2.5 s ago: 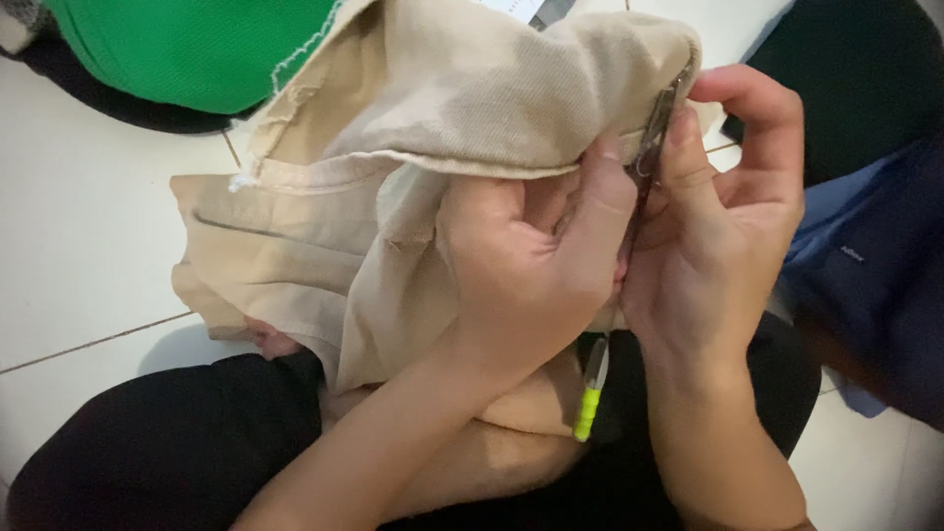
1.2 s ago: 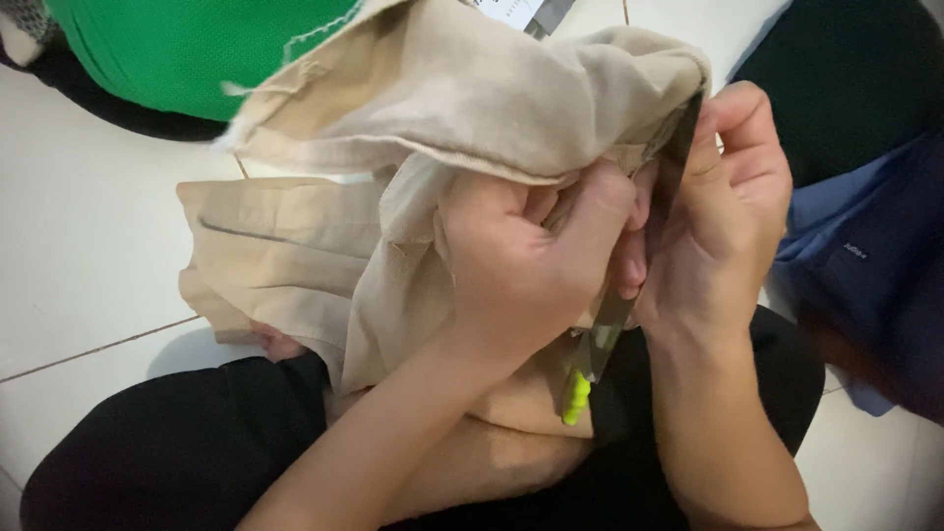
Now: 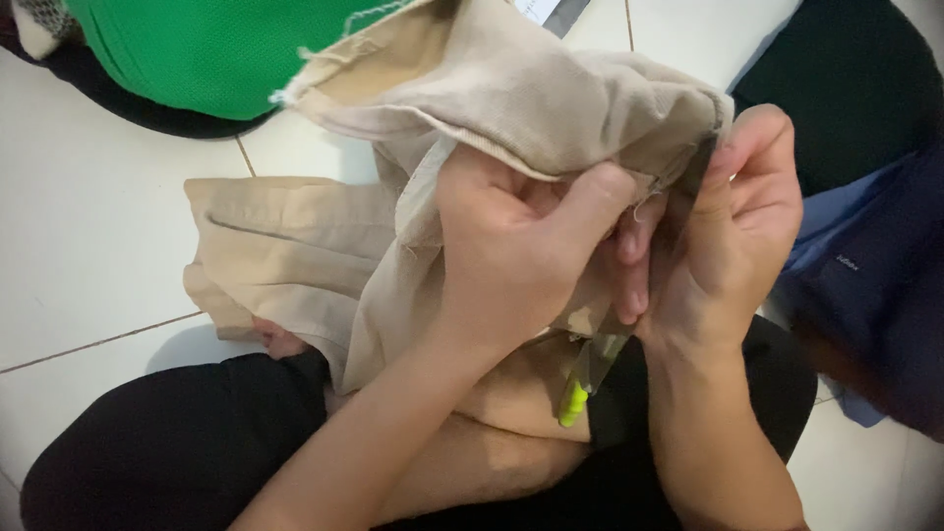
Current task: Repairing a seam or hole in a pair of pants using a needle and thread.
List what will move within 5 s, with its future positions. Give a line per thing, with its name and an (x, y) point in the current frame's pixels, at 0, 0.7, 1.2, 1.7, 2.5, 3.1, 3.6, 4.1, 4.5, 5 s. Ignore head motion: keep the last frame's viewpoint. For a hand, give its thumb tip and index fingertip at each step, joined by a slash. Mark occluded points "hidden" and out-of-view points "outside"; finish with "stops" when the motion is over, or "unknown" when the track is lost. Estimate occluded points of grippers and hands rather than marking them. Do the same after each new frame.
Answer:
beige pants: (509, 118) (489, 139) (487, 142) (472, 160) (548, 121) (598, 325) (502, 212) (479, 204) (494, 207) (505, 209)
knife with lime-green handle: (619, 322) (680, 320) (677, 285) (701, 285) (697, 313) outside (617, 491) (668, 503) (644, 447) (655, 426)
left hand: (629, 172)/(636, 162) (610, 183)/(594, 156) (665, 172)/(637, 164) (637, 155)/(599, 130) (641, 143)/(600, 88) (666, 426)/(667, 321) (563, 320)/(559, 291) (556, 302)/(543, 270) (575, 306)/(555, 281) (569, 307)/(552, 275)
right hand: (737, 150)/(715, 178) (847, 133)/(761, 143) (680, 144)/(670, 152) (706, 149)/(673, 143) (695, 156)/(671, 186) (780, 397)/(766, 436) (656, 319)/(625, 341) (644, 330)/(583, 309) (600, 290)/(594, 295) (609, 284)/(600, 297)

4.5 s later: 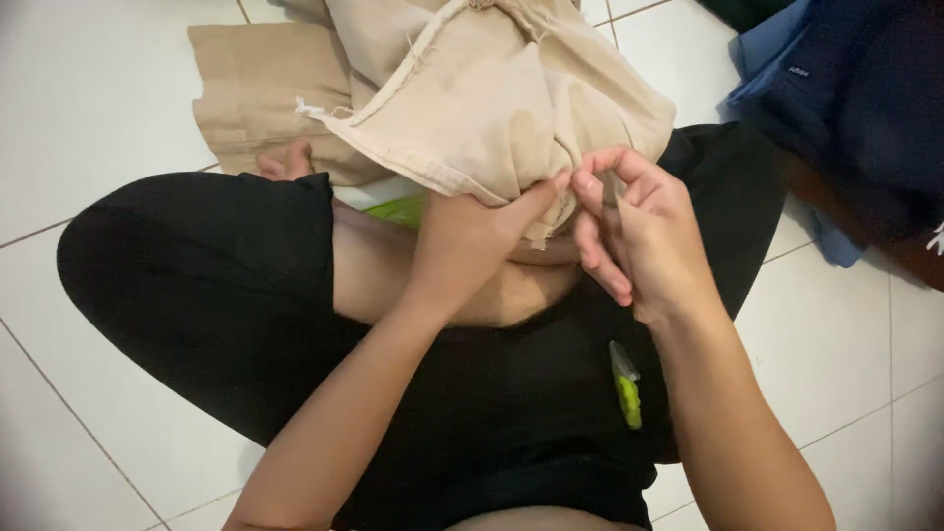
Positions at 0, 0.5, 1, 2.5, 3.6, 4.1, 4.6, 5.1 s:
beige pants: (479, 81) (492, 85) (489, 84) (476, 90) (466, 89) (496, 93) (500, 119) (514, 131)
knife with lime-green handle: (619, 317) (631, 300) (628, 353) (616, 298) (591, 344) (638, 345) (662, 375) (662, 399)
left hand: (560, 185)/(542, 161) (556, 190)/(539, 156) (561, 174)/(536, 141) (559, 191)/(542, 164) (551, 175)/(552, 157) (519, 207)/(523, 162) (455, 241)/(465, 183) (563, 261)/(553, 252)
right hand: (587, 169)/(582, 177) (597, 165)/(588, 181) (608, 204)/(587, 214) (595, 166)/(580, 180) (603, 194)/(594, 166) (588, 173)/(574, 194) (623, 222)/(614, 246) (618, 243)/(608, 270)

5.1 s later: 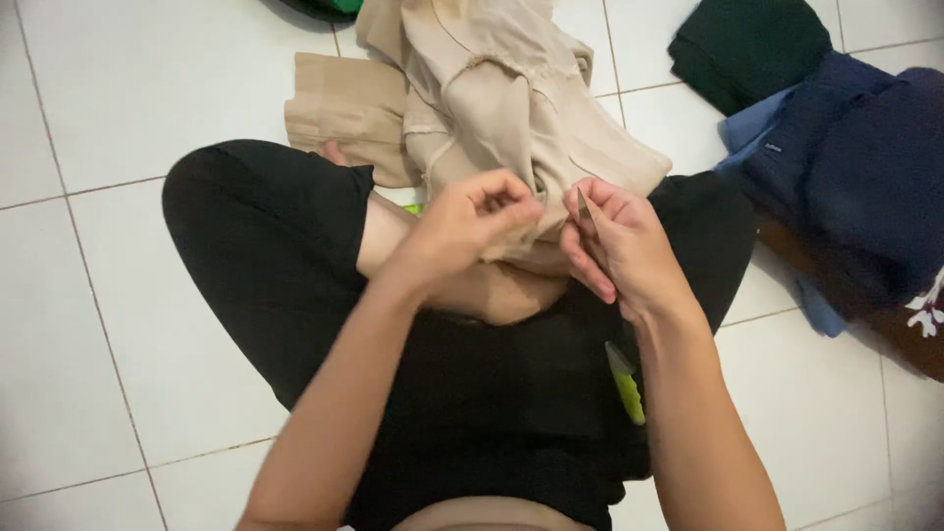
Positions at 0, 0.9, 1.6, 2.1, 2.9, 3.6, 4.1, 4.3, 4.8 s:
beige pants: (501, 103) (489, 105) (486, 102) (497, 90) (499, 85) (503, 82) (503, 81) (501, 83) (494, 78)
knife with lime-green handle: (612, 317) (630, 287) (609, 267) (600, 275) (612, 249) (619, 254) (606, 251) (614, 251) (591, 268)
left hand: (535, 207)/(531, 209) (553, 192)/(541, 182) (576, 177)/(583, 161) (570, 157)/(562, 151) (565, 164)/(552, 155) (568, 160)/(553, 142) (565, 157)/(553, 138) (565, 164)/(554, 144) (569, 148)/(564, 135)
right hand: (574, 187)/(569, 211) (580, 196)/(576, 209) (646, 175)/(612, 189) (612, 178)/(585, 191) (645, 155)/(610, 166) (611, 165)/(607, 174) (589, 169)/(588, 174) (598, 171)/(592, 176) (607, 165)/(601, 174)

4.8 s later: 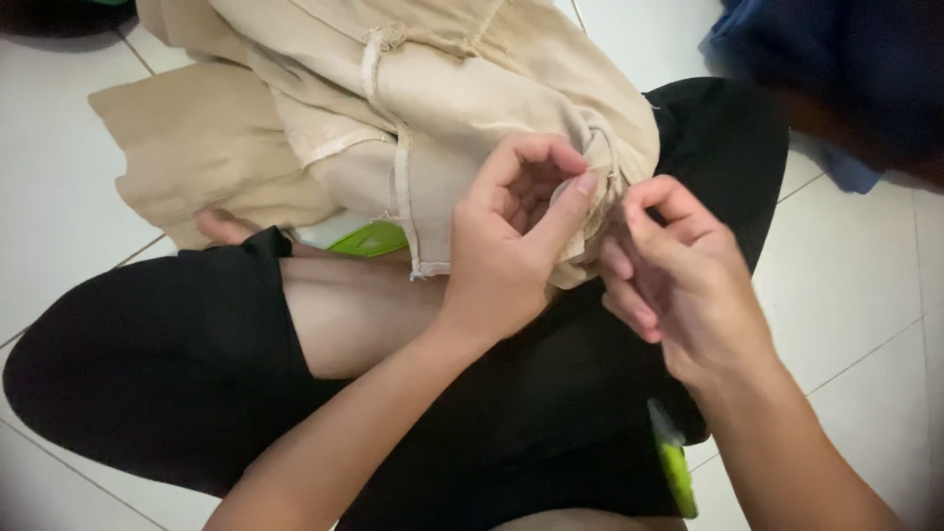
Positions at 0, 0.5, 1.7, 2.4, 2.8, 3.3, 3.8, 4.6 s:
knife with lime-green handle: (653, 369) (646, 357) (653, 329) (659, 331) (658, 349) (640, 364) (636, 352) (643, 325)
left hand: (589, 188)/(576, 166) (591, 182)/(580, 175) (594, 198)/(578, 169) (595, 196)/(575, 192) (579, 185)/(580, 176) (576, 181)/(577, 170) (583, 184)/(584, 171) (588, 190)/(577, 190)
right hand: (647, 204)/(637, 212) (630, 198)/(629, 204) (621, 187)/(611, 195) (633, 193)/(626, 205) (677, 207)/(640, 234) (628, 202)/(601, 234) (630, 198)/(602, 224) (620, 183)/(614, 193)

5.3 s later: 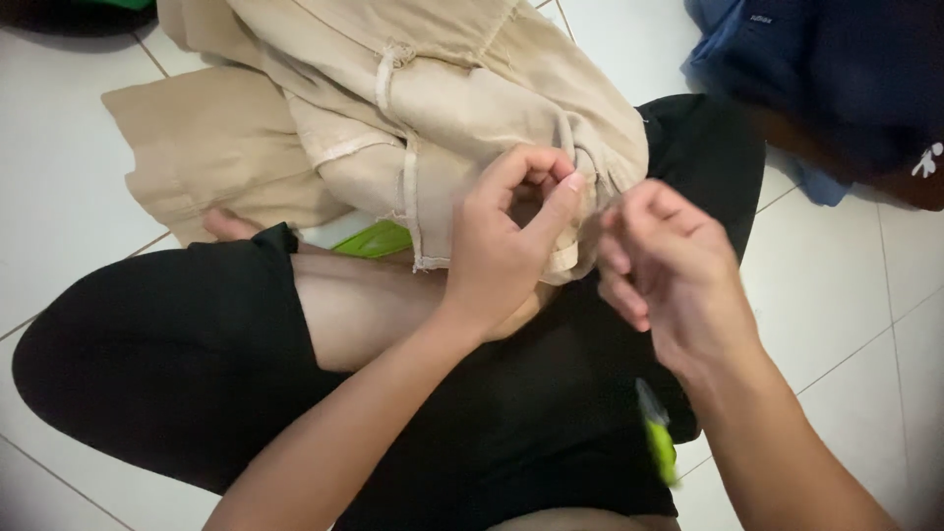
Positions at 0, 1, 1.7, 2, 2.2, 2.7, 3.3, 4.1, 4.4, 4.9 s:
beige pants: (450, 103) (451, 101) (448, 98) (400, 16) (378, 1) (433, 1) outside outside outside outside
knife with lime-green handle: (646, 354) (636, 347) (656, 339) (660, 337) (670, 358) (670, 356) (665, 331) (664, 349) (658, 350) (649, 340)
left hand: (577, 183)/(570, 181) (589, 194)/(577, 186) (584, 198)/(572, 193) (591, 195)/(583, 189) (595, 185)/(586, 180) (611, 188)/(597, 185) (600, 176)/(585, 172) (587, 145)/(591, 132) (591, 147)/(595, 130) (595, 149)/(601, 133)
right hand: (645, 201)/(622, 221) (629, 191)/(615, 224) (613, 190)/(628, 214) (630, 190)/(633, 221) (662, 200)/(653, 231) (640, 186)/(621, 193) (642, 168)/(621, 184) (628, 177)/(629, 187) (634, 171)/(636, 180) (635, 159)/(635, 168)

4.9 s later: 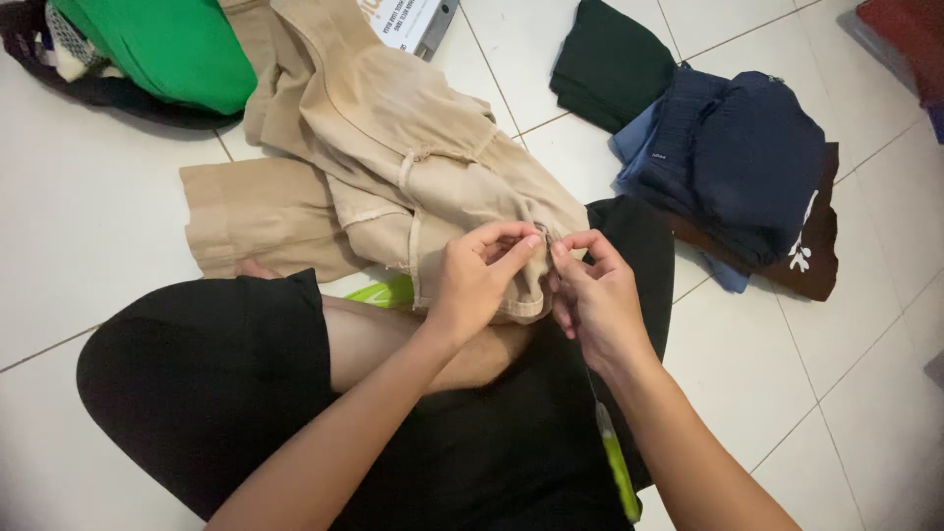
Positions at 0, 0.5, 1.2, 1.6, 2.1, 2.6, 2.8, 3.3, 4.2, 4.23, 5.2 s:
knife with lime-green handle: (590, 381) (583, 367) (593, 361) (598, 351) (596, 351) (614, 334) (618, 337) (605, 348) (593, 380) (591, 380) (612, 361)
left hand: (532, 242)/(536, 234) (535, 242)/(536, 236) (538, 240)/(532, 238) (533, 242)/(523, 238) (530, 242)/(524, 246) (533, 263)/(525, 265) (534, 268)/(523, 263) (539, 257)/(539, 251) (543, 254)/(547, 250) (544, 255)/(547, 250) (540, 259)/(527, 259)
right hand: (557, 246)/(560, 253) (561, 237)/(561, 249) (553, 240)/(549, 245) (561, 239)/(561, 247) (549, 238)/(545, 262) (557, 253)/(553, 271) (561, 253)/(557, 273) (610, 231)/(586, 260) (568, 256)/(558, 272) (568, 256)/(557, 271) (570, 245)/(566, 261)

